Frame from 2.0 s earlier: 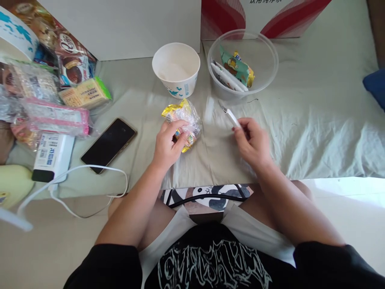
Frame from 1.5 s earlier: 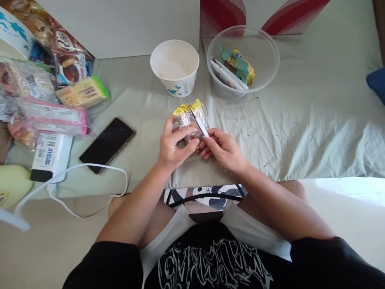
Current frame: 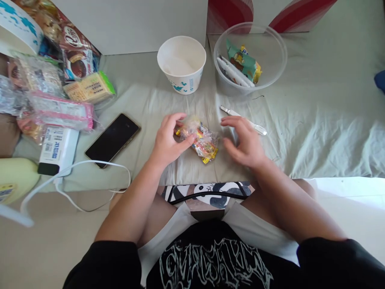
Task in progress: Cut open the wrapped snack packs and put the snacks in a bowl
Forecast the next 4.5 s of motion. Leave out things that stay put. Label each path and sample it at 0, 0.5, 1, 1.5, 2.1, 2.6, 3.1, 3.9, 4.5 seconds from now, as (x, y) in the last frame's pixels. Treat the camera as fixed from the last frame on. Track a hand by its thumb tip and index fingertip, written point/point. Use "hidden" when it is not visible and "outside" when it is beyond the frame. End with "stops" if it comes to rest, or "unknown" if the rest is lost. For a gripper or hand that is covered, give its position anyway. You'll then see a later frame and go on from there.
bunch of yellow snack bars: (199, 140) (203, 138) (201, 144) (200, 145) (191, 155) (199, 154) (201, 158) (298, 24) (262, 36)
clear plastic wrap: (197, 138) (203, 135) (192, 142) (189, 144) (180, 160) (180, 155) (183, 146) (190, 151) (161, 108)
left hand: (192, 135)/(186, 118) (162, 132)/(162, 118) (175, 124)/(175, 131) (164, 117)/(165, 124) (182, 149)/(179, 153) (171, 124)/(174, 136) (169, 121)/(172, 134) (171, 124)/(170, 140) (171, 130)/(170, 143)
right hand: (225, 137)/(218, 125) (259, 127)/(253, 126) (221, 145)/(209, 138) (212, 168)/(212, 170) (201, 158)/(186, 144) (198, 154)/(194, 141) (201, 152)/(197, 150) (270, 41)/(285, 25) (266, 28)/(272, 12)

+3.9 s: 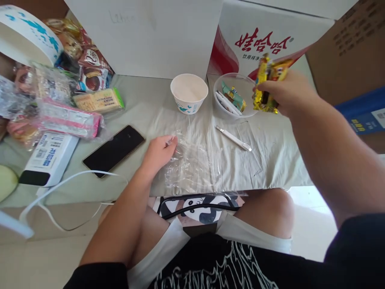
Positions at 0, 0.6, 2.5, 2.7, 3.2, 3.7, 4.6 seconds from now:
bunch of yellow snack bars: (269, 85) (249, 85) (239, 88) stops
clear plastic wrap: (192, 162) (170, 124) (165, 124) (165, 123) (164, 123) (172, 126) (205, 148)
left hand: (178, 138)/(175, 152) (177, 143)/(175, 154) (174, 147)/(175, 155) (173, 148)/(174, 155) (173, 149)/(172, 156) (180, 152)/(180, 157) (180, 136)/(185, 148)
right hand: (254, 89)/(262, 82) (249, 80)/(253, 71) (243, 83)/(242, 75) (248, 87)/(244, 83) (251, 95)/(249, 93) (231, 106)/(231, 100) (254, 154)/(250, 140)

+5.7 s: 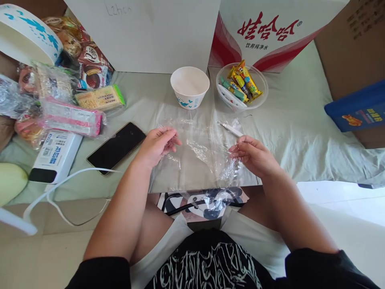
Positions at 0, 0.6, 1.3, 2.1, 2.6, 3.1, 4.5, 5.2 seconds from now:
clear plastic wrap: (202, 161) (206, 150) (208, 158) (213, 157) (207, 175) (214, 148) (212, 155) (215, 153)
left hand: (179, 132)/(176, 136) (175, 135)/(170, 121) (178, 146)/(172, 136) (175, 128)/(169, 138) (198, 140)/(191, 147) (206, 138)/(194, 119) (200, 135)/(195, 141) (201, 140)/(199, 144)
right hand: (235, 143)/(238, 145) (254, 131)/(261, 123) (248, 138)/(251, 132) (265, 139)/(257, 135) (223, 168)/(203, 143) (224, 140)/(228, 126) (225, 149)/(225, 145) (233, 143)/(231, 148)

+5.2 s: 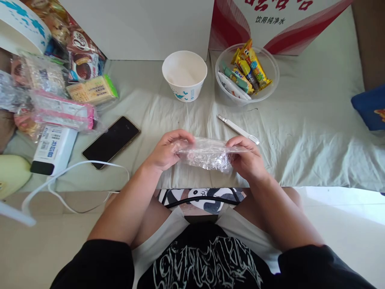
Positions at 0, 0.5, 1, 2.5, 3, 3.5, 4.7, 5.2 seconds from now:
clear plastic wrap: (208, 154) (209, 140) (206, 148) hidden hidden hidden (185, 77) (185, 77)
pink wafer packs: (63, 111) (63, 111) (63, 111) (63, 111) (64, 116) (82, 68) (199, 142) (199, 135)
clear plastic wrap: (64, 111) (64, 111) (64, 111) (64, 111) (65, 116) (80, 66) (201, 142) (201, 135)
left hand: (191, 140)/(191, 143) (191, 139)/(188, 131) (210, 145)/(215, 145) (170, 137)/(177, 140) unknown
right hand: (229, 143)/(227, 148) (220, 145)/(228, 138) (210, 153)/(215, 149) (165, 82)/(174, 77) (75, 127)/(81, 116) (88, 105)/(121, 104) (201, 154)/(205, 152) (222, 136)/(225, 135)

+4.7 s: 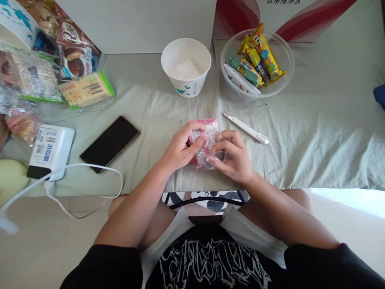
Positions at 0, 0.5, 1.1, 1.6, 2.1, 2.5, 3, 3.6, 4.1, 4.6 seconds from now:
white utility knife: (246, 128) (246, 128) (231, 136) (216, 139) (217, 141) (242, 127) (248, 127) stops
pink wafer packs: (203, 143) (203, 135) (195, 129) (199, 130) (184, 118) (190, 126) (204, 143) (207, 146) stops
clear plastic wrap: (206, 143) (206, 135) (197, 129) (200, 130) (185, 116) (192, 125) (210, 145) (195, 141) (204, 145) (196, 145)
left hand: (206, 137)/(205, 132) (205, 145)/(205, 137) (198, 134)/(178, 105) (203, 136)/(188, 115) (182, 121)/(164, 106) (193, 130)/(173, 108) (200, 143)/(196, 129) (170, 133)/(164, 129) (174, 141)/(171, 134) (169, 131)/(168, 139)
right hand: (207, 156)/(211, 154) (230, 136)/(232, 135) (228, 144)/(225, 142) (217, 145)/(210, 144) (220, 146)/(212, 149) (243, 131)/(239, 126) (230, 152)/(224, 138) (233, 148)/(229, 149) (250, 119)/(240, 117) (214, 159)/(214, 164)

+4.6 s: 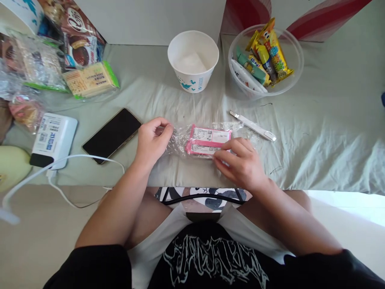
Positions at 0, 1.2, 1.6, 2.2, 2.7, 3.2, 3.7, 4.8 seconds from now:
pink wafer packs: (209, 142) (222, 138) (332, 83) (268, 55) (276, 56) stops
clear plastic wrap: (199, 140) (200, 155) (211, 151) (200, 142) (186, 132) (195, 144) (196, 138) (214, 137)
left hand: (172, 126)/(170, 133) (176, 131)/(171, 136) (179, 131)/(175, 136) (180, 134)/(175, 141) (180, 136)/(173, 144) (171, 137)/(167, 145) (163, 127)/(153, 121) (179, 156)/(175, 144)
right hand: (216, 156)/(216, 160) (225, 149)/(222, 132) (314, 99)/(340, 68) (263, 56)/(274, 53) (223, 128)/(206, 106) (229, 145)/(232, 152) (229, 157)/(227, 159) (255, 147)/(262, 150)

